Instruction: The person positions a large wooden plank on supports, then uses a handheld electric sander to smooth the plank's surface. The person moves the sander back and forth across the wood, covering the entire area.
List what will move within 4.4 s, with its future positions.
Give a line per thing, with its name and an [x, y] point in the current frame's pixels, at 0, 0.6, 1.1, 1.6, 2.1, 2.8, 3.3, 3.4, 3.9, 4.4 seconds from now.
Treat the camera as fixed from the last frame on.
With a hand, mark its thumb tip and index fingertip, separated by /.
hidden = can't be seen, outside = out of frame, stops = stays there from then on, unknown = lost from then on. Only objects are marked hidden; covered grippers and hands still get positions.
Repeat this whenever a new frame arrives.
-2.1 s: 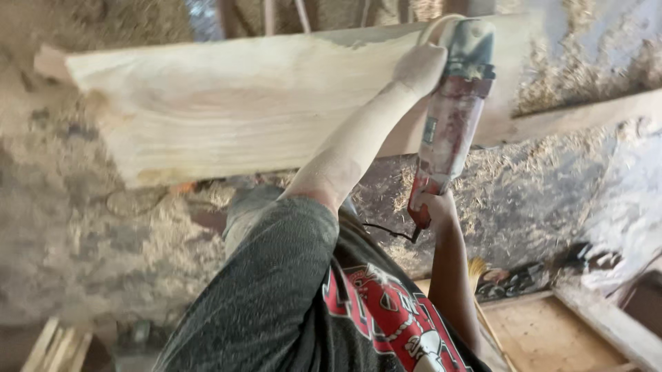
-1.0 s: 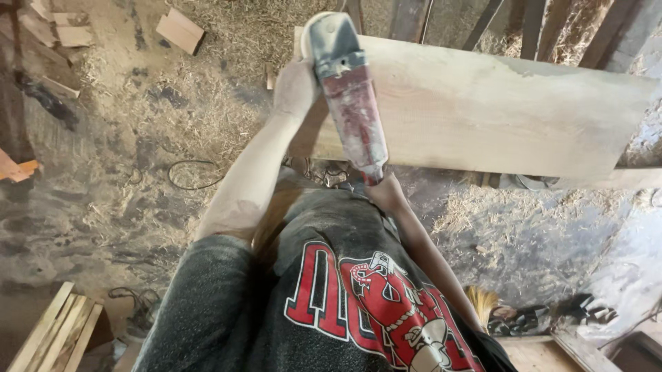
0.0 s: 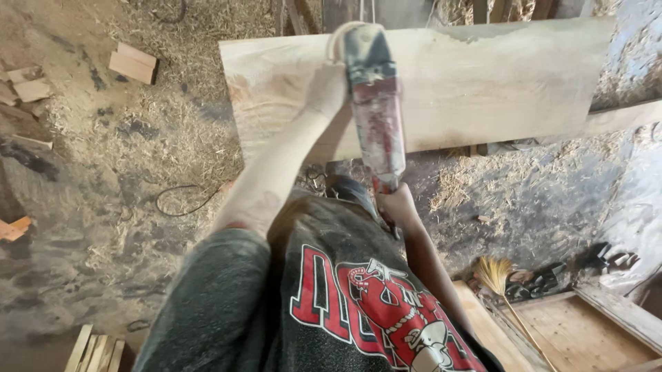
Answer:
red and grey electric disc sander: [375, 106] [295, 104] [314, 117] [383, 116] [300, 108] [311, 120] [391, 115] [418, 117] [470, 139] [410, 139]
left hand: [350, 71]/[345, 82] [254, 79]/[254, 87] [276, 97]/[278, 101] [360, 80]/[352, 92] [262, 83]/[261, 91] [277, 100]/[276, 103] [367, 85]/[362, 87] [387, 80]/[388, 79] [451, 90]/[449, 88] [382, 97]/[378, 98]
right hand: [379, 197]/[379, 194] [327, 184]/[335, 188] [346, 201]/[353, 195] [376, 203]/[375, 202] [333, 191]/[339, 192] [347, 203]/[356, 194] [394, 204]/[396, 203] [411, 205]/[411, 204] [439, 223]/[444, 206] [395, 223]/[395, 218]

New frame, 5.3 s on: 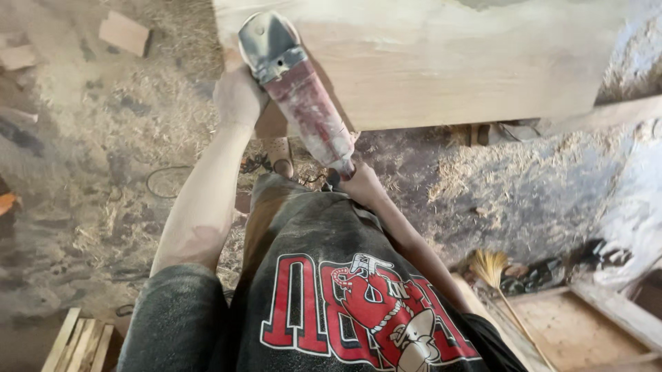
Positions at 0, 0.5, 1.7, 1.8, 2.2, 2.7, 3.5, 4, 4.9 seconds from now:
red and grey electric disc sander: [302, 95] [385, 128] [385, 113] [372, 111] [333, 108] [337, 115] [339, 93] [340, 114] [304, 90]
left hand: [262, 74]/[259, 76] [357, 98]/[351, 108] [351, 81]/[344, 83] [336, 78]/[329, 81] [286, 86]/[286, 85] [301, 97]/[295, 98] [296, 71]/[298, 71] [310, 95]/[305, 98] [258, 69]/[259, 68]
right hand: [343, 181]/[347, 174] [397, 213]/[395, 206] [388, 201]/[389, 200] [383, 202]/[384, 195] [359, 194]/[364, 194] [368, 200]/[374, 200] [360, 185]/[363, 187] [366, 199]/[369, 198] [343, 179]/[348, 178]

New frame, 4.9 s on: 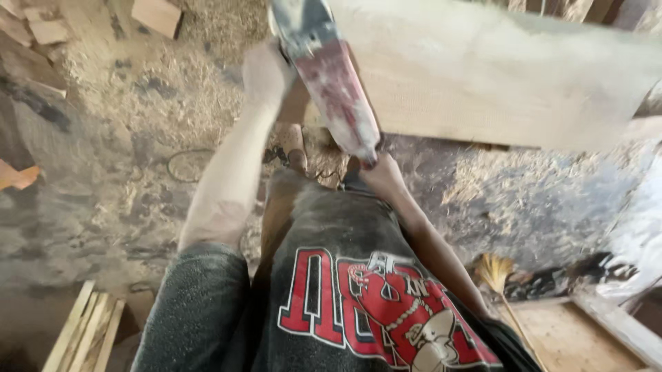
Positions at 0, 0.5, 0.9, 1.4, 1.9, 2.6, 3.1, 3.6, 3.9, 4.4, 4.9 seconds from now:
red and grey electric disc sander: [329, 75] [321, 76] [401, 106] [433, 112] [318, 61] [454, 120] [375, 87] [418, 110] [497, 139] [526, 136] [509, 130]
left hand: [284, 52]/[286, 52] [284, 55]/[280, 55] [383, 67]/[373, 79] [413, 68]/[401, 80] [279, 34]/[274, 37] [443, 75]/[431, 85] [348, 66]/[336, 68] [401, 81]/[390, 82] [487, 102]/[483, 104] [523, 103]/[526, 97] [517, 92]/[506, 90]
right hand: [362, 168]/[367, 167] [358, 167]/[367, 169] [396, 196]/[396, 193] [406, 201]/[407, 198] [354, 158]/[358, 162] [424, 207]/[422, 205] [401, 189]/[401, 178] [413, 201]/[420, 199] [460, 218]/[458, 222] [470, 223]/[466, 223] [463, 208]/[461, 210]

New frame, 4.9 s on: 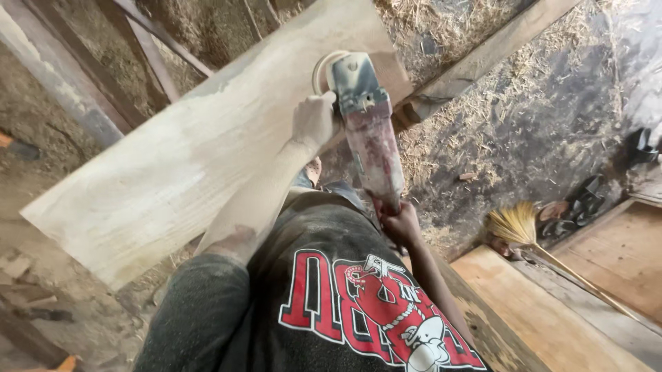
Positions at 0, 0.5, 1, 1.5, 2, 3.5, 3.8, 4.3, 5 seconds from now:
red and grey electric disc sander: [369, 132] [355, 141] [341, 151] [388, 164] [407, 152] [312, 170] [351, 159] [391, 148] [370, 145]
left hand: [342, 105]/[335, 108] [323, 128]/[319, 129] [309, 146]/[304, 149] [353, 155]/[352, 159] [362, 139]/[362, 144] [275, 175]/[275, 178] [316, 153]/[315, 160] [354, 135]/[352, 145] [328, 136]/[328, 146]
right hand: [381, 213]/[383, 215] [383, 211]/[390, 212] [393, 219]/[393, 211] [420, 236]/[421, 233] [432, 227]/[432, 222] [380, 219]/[384, 210] [404, 221]/[410, 212] [425, 224]/[428, 221] [412, 218]/[416, 214]

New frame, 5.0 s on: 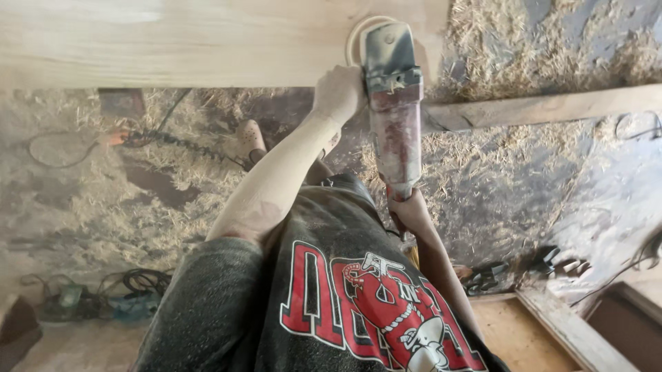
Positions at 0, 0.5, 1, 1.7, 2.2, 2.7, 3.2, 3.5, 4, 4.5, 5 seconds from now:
red and grey electric disc sander: [395, 112] [366, 105] [340, 100] [397, 108] [415, 99] [422, 92] [378, 94] [355, 92] [441, 104] [443, 97] [412, 96]
left hand: [366, 77]/[359, 88] [334, 78]/[325, 86] [307, 80]/[302, 84] [375, 80]/[364, 86] [388, 60]/[382, 72] [394, 52]/[388, 66] [341, 66]/[339, 67] [327, 69]/[324, 69] [417, 62]/[411, 77] [421, 60]/[409, 68] [388, 64]/[380, 68]
right hand: [389, 201]/[393, 199] [379, 192]/[388, 188] [376, 188]/[381, 181] [397, 196]/[405, 193] [398, 190]/[401, 190] [400, 188]/[403, 182] [382, 188]/[387, 183] [380, 185]/[385, 181] [416, 195]/[419, 190] [416, 192]/[419, 188] [405, 188]/[410, 181]

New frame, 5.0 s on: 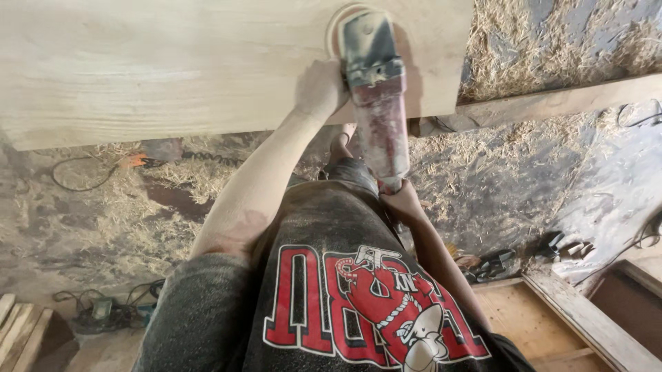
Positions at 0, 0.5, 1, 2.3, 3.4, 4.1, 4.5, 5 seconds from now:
red and grey electric disc sander: [379, 103] [336, 103] [382, 123] [406, 116] [378, 110] [387, 107] [372, 89] [378, 88]
left hand: [350, 74]/[343, 78] [303, 82]/[299, 85] [360, 104]/[350, 103] [379, 81]/[377, 88] [352, 79]/[349, 85] [363, 79]/[358, 81] [345, 60]/[342, 63] [348, 55]/[346, 60]
right hand: [381, 193]/[386, 187] [367, 191]/[372, 187] [385, 210]/[388, 206] [386, 197]/[392, 196] [368, 196]/[371, 196] [382, 195]/[384, 194] [373, 182]/[375, 180] [383, 182]/[384, 185]

